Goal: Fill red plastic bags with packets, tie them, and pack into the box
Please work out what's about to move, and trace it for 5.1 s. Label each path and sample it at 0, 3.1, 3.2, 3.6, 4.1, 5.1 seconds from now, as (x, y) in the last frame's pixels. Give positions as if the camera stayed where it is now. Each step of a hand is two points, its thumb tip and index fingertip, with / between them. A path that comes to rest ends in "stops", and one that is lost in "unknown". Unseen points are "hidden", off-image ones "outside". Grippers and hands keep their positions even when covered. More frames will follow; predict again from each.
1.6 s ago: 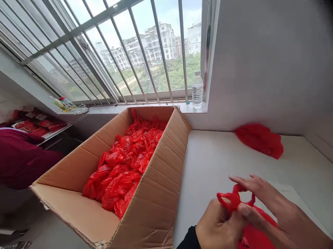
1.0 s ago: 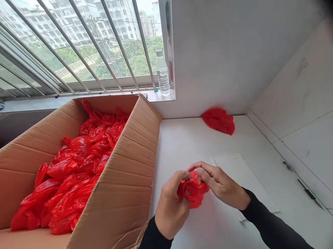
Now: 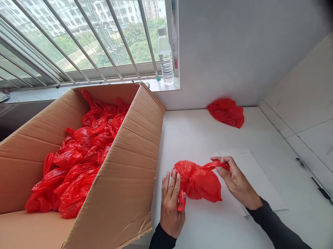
red plastic bag of packets: (227, 112) (220, 115) (210, 133) (205, 177) (214, 174) (209, 168)
right hand: (218, 167)/(219, 168) (214, 126)/(211, 127) (205, 146)/(201, 144) (202, 172)/(195, 164) (221, 168)/(218, 169) (212, 184)/(208, 189)

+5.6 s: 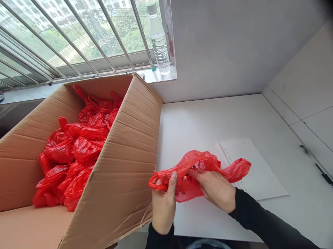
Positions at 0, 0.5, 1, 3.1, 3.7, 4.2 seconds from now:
red plastic bag of packets: (194, 175) (200, 179) (196, 182) (209, 203) (196, 187) (208, 202)
left hand: (175, 174)/(176, 171) (169, 177)/(172, 174) (169, 178)/(171, 176) (228, 191)/(237, 208) (196, 164)/(208, 170) (196, 182)/(205, 168)
right hand: (201, 180)/(188, 176) (208, 181)/(201, 179) (203, 191)/(188, 182) unknown

